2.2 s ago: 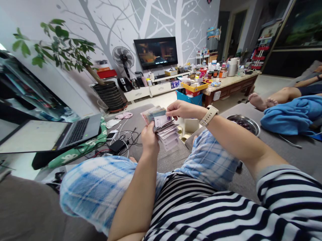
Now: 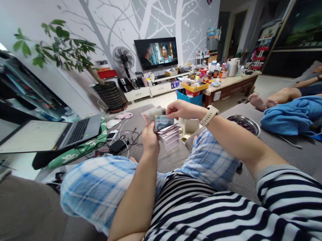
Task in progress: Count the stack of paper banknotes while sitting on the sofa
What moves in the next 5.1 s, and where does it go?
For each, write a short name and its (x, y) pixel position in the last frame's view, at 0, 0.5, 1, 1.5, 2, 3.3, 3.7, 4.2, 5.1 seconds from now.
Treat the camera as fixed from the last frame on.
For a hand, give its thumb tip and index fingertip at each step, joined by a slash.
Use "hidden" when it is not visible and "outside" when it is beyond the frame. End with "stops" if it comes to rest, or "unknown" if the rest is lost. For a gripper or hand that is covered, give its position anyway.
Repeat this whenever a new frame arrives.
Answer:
left hand: (154, 121)/(156, 120) (154, 121)/(156, 120) (158, 121)/(158, 117) (160, 122)/(158, 118) (154, 121)/(156, 120) (156, 121)/(157, 118) (161, 122)/(159, 117) (154, 120)/(156, 120) (155, 121)/(157, 121)

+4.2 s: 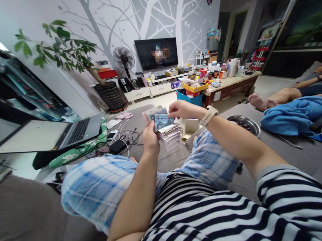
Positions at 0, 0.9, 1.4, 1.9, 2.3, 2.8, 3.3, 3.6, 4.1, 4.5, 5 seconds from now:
left hand: (154, 121)/(157, 120) (155, 121)/(157, 121) (154, 120)/(156, 121) (156, 121)/(157, 118) (160, 121)/(159, 118) (154, 121)/(157, 120) (154, 121)/(157, 121) (154, 121)/(156, 121) (153, 121)/(156, 121) (156, 121)/(157, 118) (160, 122)/(159, 118)

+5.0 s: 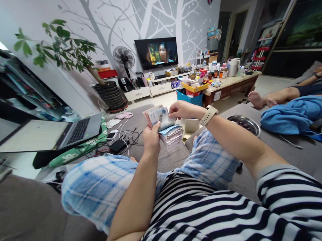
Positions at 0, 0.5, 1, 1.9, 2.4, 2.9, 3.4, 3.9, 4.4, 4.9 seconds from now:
left hand: (161, 122)/(159, 117) (155, 121)/(157, 119) (155, 121)/(157, 119) (154, 121)/(157, 120) (157, 121)/(158, 117) (158, 121)/(158, 118) (153, 121)/(156, 120) stops

